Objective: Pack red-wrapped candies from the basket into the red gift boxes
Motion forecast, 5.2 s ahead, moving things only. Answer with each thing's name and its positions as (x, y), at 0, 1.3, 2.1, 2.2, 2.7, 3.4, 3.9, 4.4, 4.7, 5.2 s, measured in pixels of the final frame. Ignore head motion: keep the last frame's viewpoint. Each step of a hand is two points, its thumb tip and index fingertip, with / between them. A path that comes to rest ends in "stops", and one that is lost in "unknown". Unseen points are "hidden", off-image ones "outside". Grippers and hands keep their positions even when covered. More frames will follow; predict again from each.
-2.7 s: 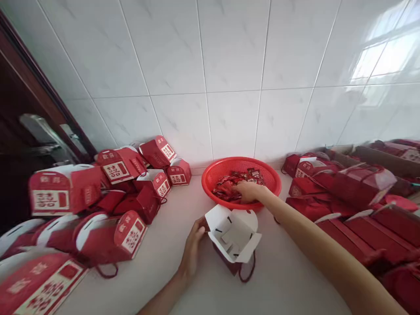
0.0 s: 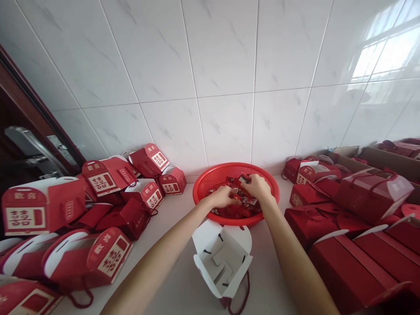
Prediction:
bunch of red-wrapped candies: (244, 180) (241, 190) stops
left hand: (241, 204)/(232, 202) (241, 217)/(239, 215) (228, 218)/(230, 215) (227, 215)/(230, 211) (232, 207)/(232, 202) (232, 222)/(234, 217) (230, 208)/(229, 206) (230, 194)/(230, 197) (221, 205)/(219, 200) (219, 222)/(220, 210)
right hand: (243, 183)/(246, 183) (243, 180)/(238, 181) (243, 179)/(239, 181) (244, 179)/(240, 181) (244, 180)/(240, 181) (246, 182)/(243, 182) (235, 189)/(232, 184) (244, 182)/(241, 180) (244, 183)/(242, 181) (243, 194)/(243, 193)

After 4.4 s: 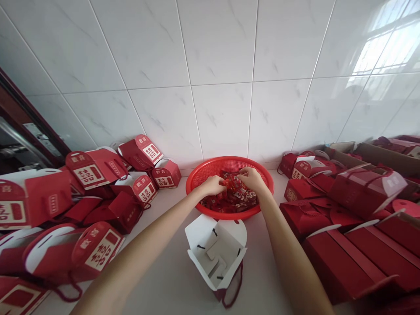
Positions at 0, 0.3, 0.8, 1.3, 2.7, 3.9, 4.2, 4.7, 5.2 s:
bunch of red-wrapped candies: (236, 181) (238, 181) (238, 183) (237, 183) (223, 187) (227, 185) (227, 185) (229, 185) (226, 185)
left hand: (225, 189)/(225, 192) (216, 200)/(214, 195) (213, 217)/(215, 205) (220, 211)/(217, 205) (228, 183)/(228, 183) (232, 183)/(228, 185) (230, 188)/(230, 186) (231, 191)/(230, 186) (227, 193)/(226, 192)
right hand: (239, 177)/(237, 175) (239, 178)/(237, 176) (238, 189)/(238, 188) (235, 188)/(236, 185) (227, 184)/(225, 184) (228, 186)/(226, 184) (229, 188)/(225, 185) (231, 184)/(236, 185) (230, 179)/(237, 181)

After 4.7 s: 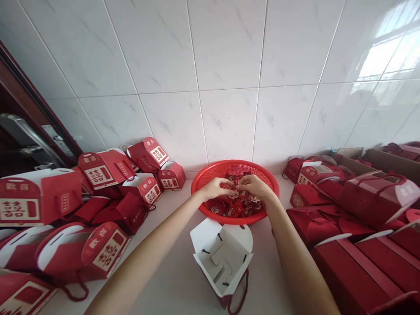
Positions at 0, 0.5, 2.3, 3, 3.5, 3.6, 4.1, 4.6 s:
bunch of red-wrapped candies: (234, 189) (231, 188) (230, 192) (230, 191) (230, 186) (230, 183) (245, 177) (257, 174)
left hand: (237, 195)/(235, 189) (232, 196)/(231, 196) (229, 199)/(229, 196) (229, 199)/(228, 197) (233, 192)/(234, 187) (234, 189)/(236, 183) (237, 191)/(241, 176) (234, 196)/(240, 196)

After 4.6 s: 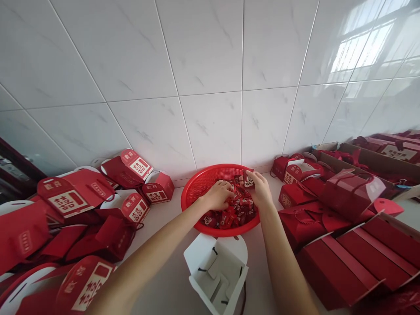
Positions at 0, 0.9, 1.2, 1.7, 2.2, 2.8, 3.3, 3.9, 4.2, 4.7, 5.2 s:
left hand: (226, 203)/(232, 202) (220, 186)/(217, 189) (225, 179)/(222, 184) (221, 180)/(227, 179) (231, 197)/(239, 190) (226, 203)/(221, 201) (217, 200)/(223, 197) (235, 187)/(227, 190) (232, 188)/(226, 190) (237, 176)/(235, 176) (236, 191)/(236, 189)
right hand: (244, 170)/(250, 176) (246, 176)/(244, 175) (240, 173)/(241, 177) (245, 171)/(245, 176) (253, 168)/(253, 175) (254, 168)/(254, 174) (254, 169)/(254, 174) (254, 170)/(254, 173) (253, 170)/(253, 174) (247, 171)/(245, 175) (244, 173)/(248, 173)

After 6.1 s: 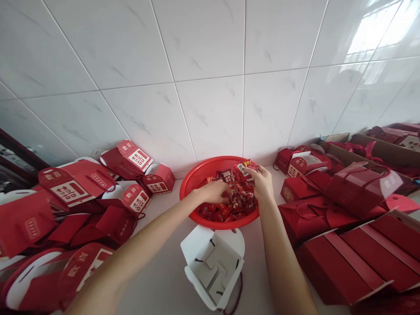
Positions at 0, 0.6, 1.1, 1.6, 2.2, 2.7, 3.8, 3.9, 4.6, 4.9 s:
bunch of red-wrapped candies: (246, 170) (246, 171) (246, 170) (238, 173) (226, 187) (224, 199) (226, 196) (227, 195) (229, 199) (231, 195)
orange-red wrapped candy: hidden hidden hidden (222, 193) (209, 195) (208, 203) (210, 205) (209, 206) (210, 202) (210, 200)
left hand: (225, 200)/(229, 203) (228, 218)/(228, 214) (228, 214)/(227, 212) (224, 201)/(222, 191) (214, 204)/(213, 189) (215, 212)/(214, 190) (211, 212)/(208, 194) (211, 214)/(206, 195) (208, 209)/(211, 209) (206, 212)/(204, 192)
right hand: (245, 167)/(248, 166) (245, 168)/(248, 166) (244, 168)/(247, 166) (235, 170)/(240, 171) (220, 188)/(235, 189) (212, 207)/(226, 200) (217, 207)/(223, 192) (218, 206)/(224, 192) (217, 204)/(236, 202) (219, 202)/(228, 194)

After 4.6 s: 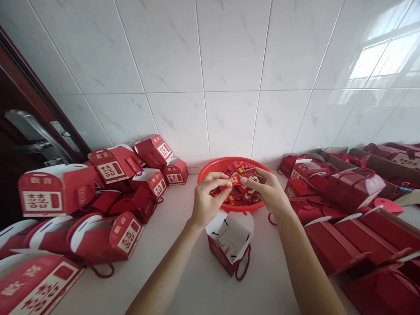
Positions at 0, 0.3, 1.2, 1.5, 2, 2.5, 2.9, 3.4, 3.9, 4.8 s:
left hand: (230, 187)/(233, 186) (229, 187)/(228, 173) (233, 185)/(228, 176) (234, 186)/(229, 179) (231, 184)/(226, 179) (230, 181)/(226, 179) (230, 182)/(226, 180) (236, 189)/(231, 177) (237, 188)/(230, 180) (232, 184)/(228, 181)
right hand: (240, 179)/(251, 183) (241, 179)/(246, 176) (241, 180)/(243, 176) (240, 182)/(243, 177) (238, 184)/(241, 174) (240, 181)/(242, 173) (239, 182)/(241, 175) (241, 179)/(243, 173) (239, 181)/(242, 176) (239, 183)/(242, 176)

